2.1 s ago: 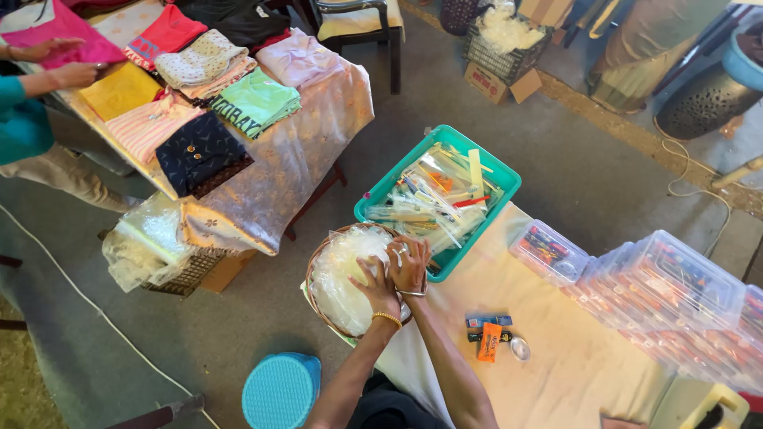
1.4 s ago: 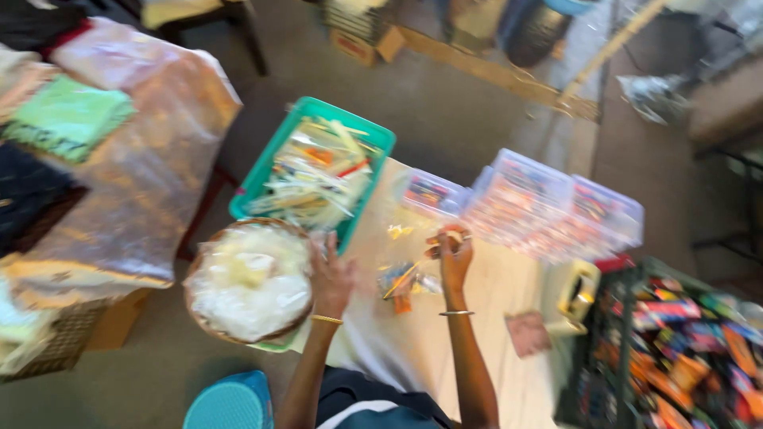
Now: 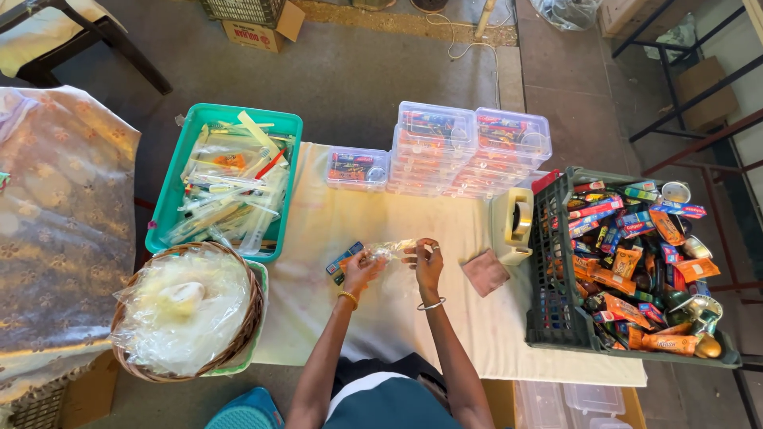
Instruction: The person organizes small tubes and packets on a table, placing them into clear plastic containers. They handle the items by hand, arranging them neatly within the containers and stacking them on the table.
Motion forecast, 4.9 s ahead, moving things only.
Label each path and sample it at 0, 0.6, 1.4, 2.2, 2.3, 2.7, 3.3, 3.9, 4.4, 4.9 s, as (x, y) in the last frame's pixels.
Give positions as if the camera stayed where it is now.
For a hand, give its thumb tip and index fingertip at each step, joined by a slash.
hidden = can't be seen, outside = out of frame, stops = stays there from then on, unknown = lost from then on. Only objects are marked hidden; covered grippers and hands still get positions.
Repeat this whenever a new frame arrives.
clear plastic bag: (391, 253) (391, 256) (382, 286) (373, 265) (376, 264) (379, 263) (374, 265) (373, 266) (376, 263) (360, 260)
left hand: (376, 255)/(373, 252) (383, 269)/(379, 263) (375, 259)/(375, 256) (361, 264)/(357, 259) (361, 263)/(357, 260) (356, 258)/(356, 256) (345, 255)/(352, 255) (352, 254)/(352, 245) (354, 253)/(359, 244) (342, 249)/(371, 244)
right hand: (420, 241)/(420, 242) (409, 248)/(406, 249) (386, 270)/(393, 270) (402, 258)/(410, 257) (404, 257)/(411, 257) (405, 257)/(411, 257) (400, 261)/(396, 261) (396, 266)/(376, 258) (392, 257)/(371, 254) (354, 280)/(358, 251)

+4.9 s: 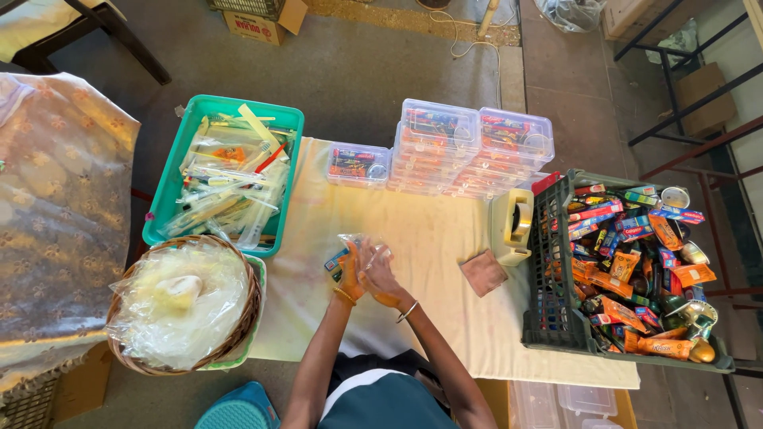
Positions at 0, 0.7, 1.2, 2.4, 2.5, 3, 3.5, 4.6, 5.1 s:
clear plastic bag: (364, 254) (332, 260) (309, 266) (311, 283) (317, 278) (327, 263) (329, 256) (354, 244) (377, 263)
small blue and red toothpaste box: (336, 259) (336, 259) (336, 259) (336, 259) (356, 232) (362, 245) (356, 246) (361, 270) (391, 289)
orange sachet: (358, 270) (358, 270) (358, 270) (390, 264) (403, 272) stops
small round silver tin: (383, 251) (383, 251) (383, 251) (385, 239) (399, 244) stops
left hand: (346, 242)/(374, 238) (309, 246)/(320, 232) (278, 258)/(280, 237) (282, 274)/(283, 261) (290, 273)/(291, 259) (295, 256)/(310, 244) (294, 255)/(316, 243) (351, 255)/(353, 241) (385, 282)/(388, 266)
right hand: (358, 273)/(362, 244) (350, 296)/(344, 286) (337, 266)/(334, 259) (364, 268)/(364, 266) (361, 259)/(356, 250) (372, 269)/(378, 265) (407, 263)/(411, 261) (391, 268)/(399, 254) (400, 266)/(416, 262)

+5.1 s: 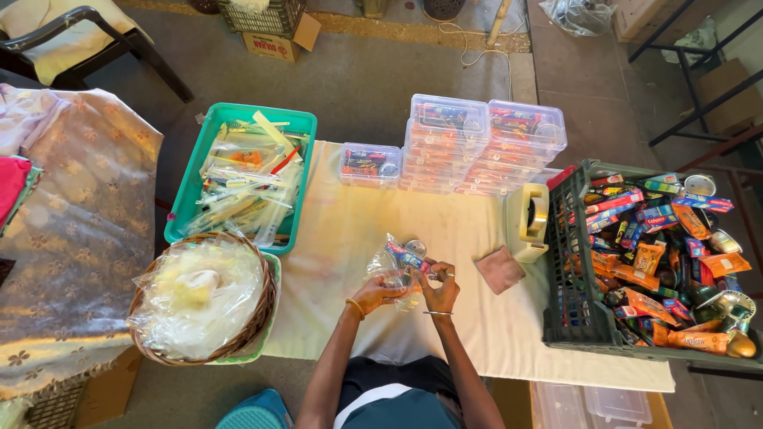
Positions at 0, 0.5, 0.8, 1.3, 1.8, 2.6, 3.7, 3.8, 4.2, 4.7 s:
clear plastic bag: (395, 268) (399, 266) (405, 270) (398, 283) (399, 289) (372, 264) (379, 268) (382, 270) (388, 272) (388, 273)
small blue and red toothpaste box: (409, 259) (417, 257) (423, 257) (405, 264) (402, 266) (362, 248) (371, 254) (374, 253) (385, 255) (386, 255)
small black and yellow packet: (394, 251) (394, 251) (394, 251) (394, 251) (394, 251) (412, 254) (419, 247) (416, 252) (402, 264) (396, 265)
left hand: (403, 288)/(405, 272) (374, 260)/(382, 266) (374, 267)/(375, 269) (387, 265)/(384, 251) (390, 274)/(382, 259) (350, 255)/(341, 255) (358, 257)/(352, 258) (358, 257)/(352, 258) (369, 258)/(366, 257) (377, 267)/(368, 255)
right hand: (418, 271)/(434, 266) (426, 270)/(436, 259) (434, 271)/(444, 261) (426, 278)/(431, 267) (416, 277)/(430, 270) (405, 293)/(410, 276) (442, 266)/(446, 263) (441, 268)/(444, 263) (425, 273)/(428, 269) (431, 267)/(434, 263)

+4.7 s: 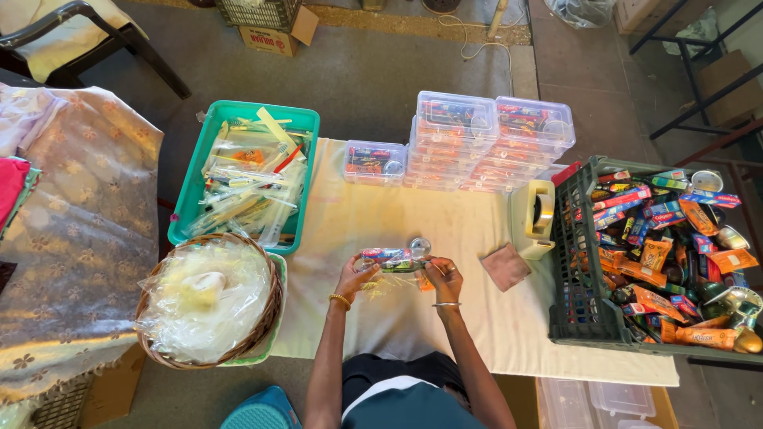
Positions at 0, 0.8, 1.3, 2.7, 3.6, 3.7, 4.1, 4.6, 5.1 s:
small black and yellow packet: (397, 266) (390, 262) (390, 263) (382, 262) (382, 262) (384, 265) (389, 265) (391, 266) (395, 263)
orange sachet: (426, 280) (426, 280) hidden (440, 256) (418, 278) (416, 279) (401, 280) stops
left hand: (376, 265)/(367, 253) (390, 272)/(372, 246) (386, 263)/(376, 251) (376, 265)/(371, 257) (376, 263)/(373, 257) (379, 264)/(377, 259) (385, 272)/(381, 259) stops
right hand: (430, 264)/(434, 261) (427, 265)/(420, 264) (417, 276)/(419, 268) (445, 260)/(450, 256) (429, 271)/(425, 270) (426, 272)/(421, 271) (423, 273)/(420, 269) (418, 272)/(410, 278) (413, 277)/(407, 273)

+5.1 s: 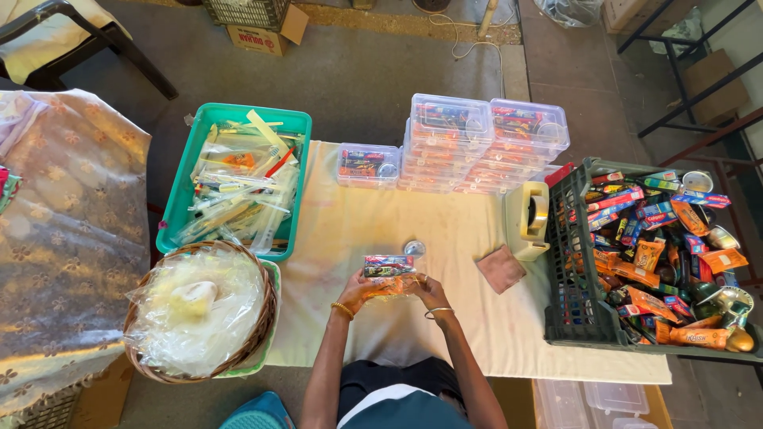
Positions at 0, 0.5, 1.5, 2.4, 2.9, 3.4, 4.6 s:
small blue and red toothpaste box: (389, 260) (401, 266) (419, 272) (406, 270) (405, 270) (406, 270) (413, 264)
small black and yellow packet: (389, 271) (394, 276) (407, 273) (395, 273) (396, 273) (396, 273) (403, 264)
orange sachet: (391, 286) (385, 289) (386, 274) (378, 275) (378, 275) (379, 274) (387, 263)
left hand: (382, 281)/(379, 267) (378, 283)/(387, 280) (386, 270)/(385, 261) (369, 267)/(374, 262) (364, 265)/(365, 259) (369, 257)/(358, 251) (369, 275)/(373, 277)
right hand: (407, 282)/(401, 278) (413, 291)/(432, 248) (403, 281)/(408, 268) (421, 267)/(419, 264) (420, 271)/(416, 269) (420, 270)/(416, 268) (419, 282)/(423, 280)

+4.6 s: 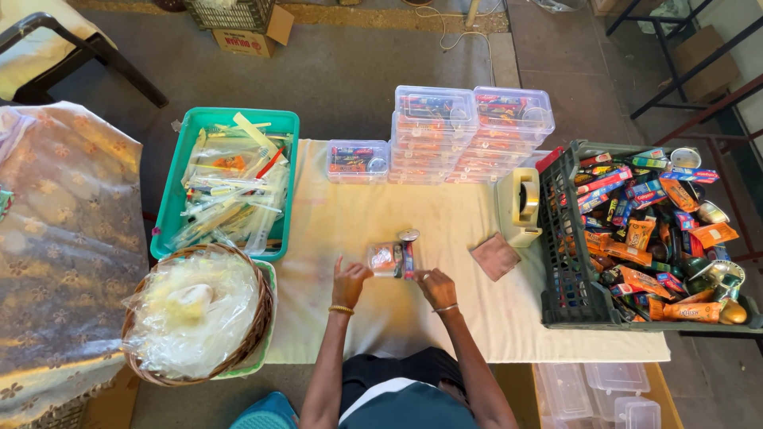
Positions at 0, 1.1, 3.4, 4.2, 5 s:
small blue and red toothpaste box: (409, 260) (350, 177) stops
small black and yellow packet: (398, 260) (341, 184) stops
orange sachet: (381, 260) (333, 202) stops
clear plastic lidded container: hidden hidden (514, 252) (356, 230) (367, 236)
left hand: (365, 273)/(369, 275) (375, 290)/(378, 279) (298, 345)/(280, 333) (312, 235)/(356, 217) (356, 245)/(353, 224)
right hand: (415, 278)/(418, 275) (422, 282)/(419, 277) (504, 256)/(532, 268) (374, 265)/(377, 247) (410, 243)/(411, 238)

